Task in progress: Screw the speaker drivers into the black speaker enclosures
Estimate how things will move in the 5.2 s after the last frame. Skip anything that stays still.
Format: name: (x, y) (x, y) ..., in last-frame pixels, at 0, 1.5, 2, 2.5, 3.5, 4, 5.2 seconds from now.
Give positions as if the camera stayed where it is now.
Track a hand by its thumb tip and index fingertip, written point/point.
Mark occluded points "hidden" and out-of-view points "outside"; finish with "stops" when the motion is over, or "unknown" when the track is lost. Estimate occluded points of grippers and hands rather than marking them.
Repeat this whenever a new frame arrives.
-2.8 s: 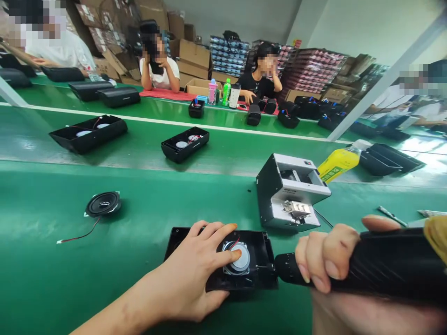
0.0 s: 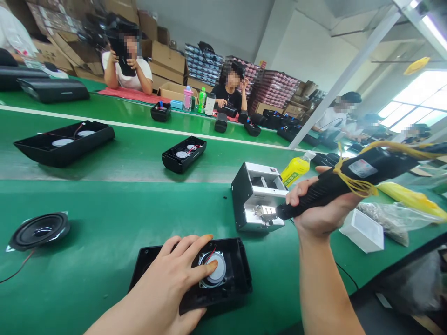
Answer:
black electric screwdriver: (342, 181) (243, 276) (233, 287) (225, 310) (344, 180) (348, 188) (256, 253)
left hand: (187, 299)/(218, 269) (189, 311)/(208, 268) (189, 311)/(206, 271) (189, 312)/(206, 272) (164, 307)/(210, 270) (170, 306)/(206, 260) (163, 311)/(189, 273)
right hand: (379, 187)/(317, 171) (256, 306)/(244, 238) (259, 324)/(226, 250) outside/(198, 283) (373, 188)/(313, 172) (375, 201)/(314, 174) (275, 284)/(221, 232)

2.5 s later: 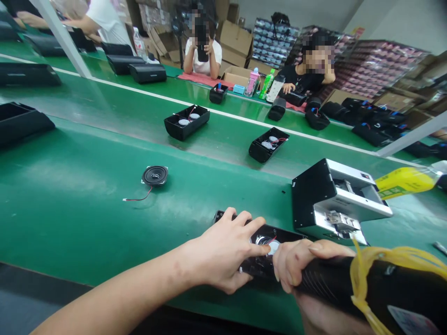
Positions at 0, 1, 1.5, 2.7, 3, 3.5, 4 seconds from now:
black electric screwdriver: (370, 291) outside outside (405, 256) (403, 257) (407, 273) (367, 275)
left hand: (252, 275)/(268, 251) (224, 261)/(267, 250) (228, 262)/(270, 241) (229, 263)/(252, 244) (229, 265)/(251, 246) (231, 266)/(252, 247) (228, 264)/(253, 247)
right hand: (384, 322)/(316, 255) outside outside (446, 299)/(335, 219) (418, 282)/(330, 220) outside/(318, 233) (362, 278)/(288, 232)

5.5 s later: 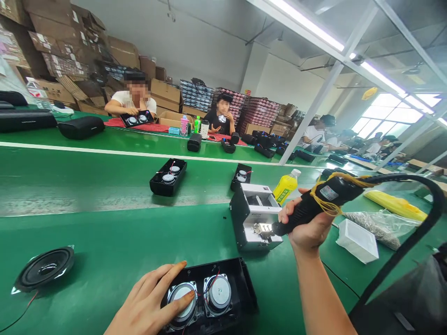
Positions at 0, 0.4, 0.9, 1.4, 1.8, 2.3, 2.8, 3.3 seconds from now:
black electric screwdriver: (320, 201) (321, 202) (329, 222) (205, 275) (187, 283) (173, 302) (184, 307) (173, 318)
left hand: (181, 319)/(193, 296) (180, 321)/(192, 297) outside/(179, 299) outside/(180, 306) outside/(178, 310) outside/(180, 312) outside/(179, 320) outside/(176, 328)
right hand: (340, 210)/(299, 192) (341, 211)/(300, 194) (374, 234)/(308, 200) (236, 278)/(197, 238) (225, 283)/(175, 251) (188, 293)/(157, 275) (178, 330)/(161, 282) (169, 317)/(139, 304)

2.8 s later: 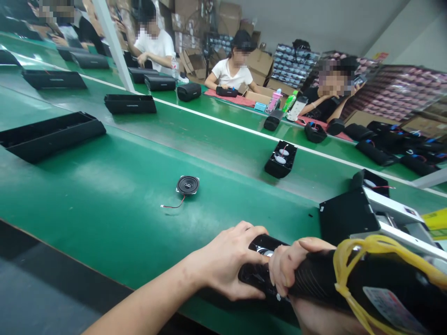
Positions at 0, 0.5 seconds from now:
right hand: (363, 304)/(305, 244) (347, 285)/(294, 251)

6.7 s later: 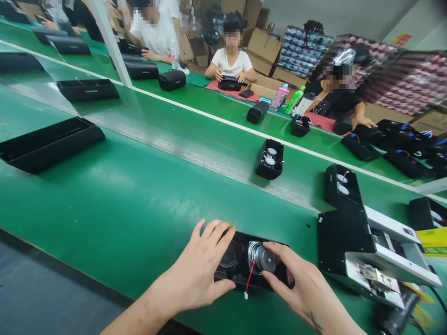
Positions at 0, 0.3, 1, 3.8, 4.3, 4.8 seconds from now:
black electric screwdriver: (398, 315) (398, 315) (398, 315) hidden hidden outside
left hand: (229, 281)/(238, 233) (227, 280)/(237, 232) (224, 273)/(237, 231) (255, 266)/(262, 252) (251, 265)/(260, 250) (250, 274)/(264, 247)
right hand: (269, 269)/(263, 248) (260, 266)/(257, 247) (260, 264)/(255, 249) unknown

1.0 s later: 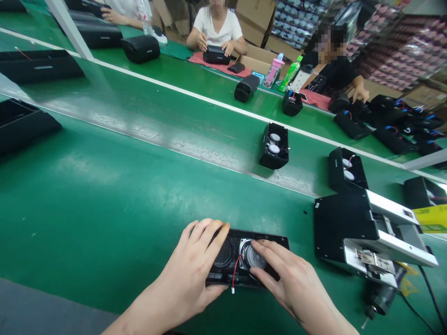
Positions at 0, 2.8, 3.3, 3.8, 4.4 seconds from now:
black electric screwdriver: (383, 296) hidden hidden outside outside
left hand: (219, 275)/(231, 229) (252, 263)/(259, 246) (248, 261)/(257, 245) (247, 272)/(262, 243) (253, 275)/(287, 269)

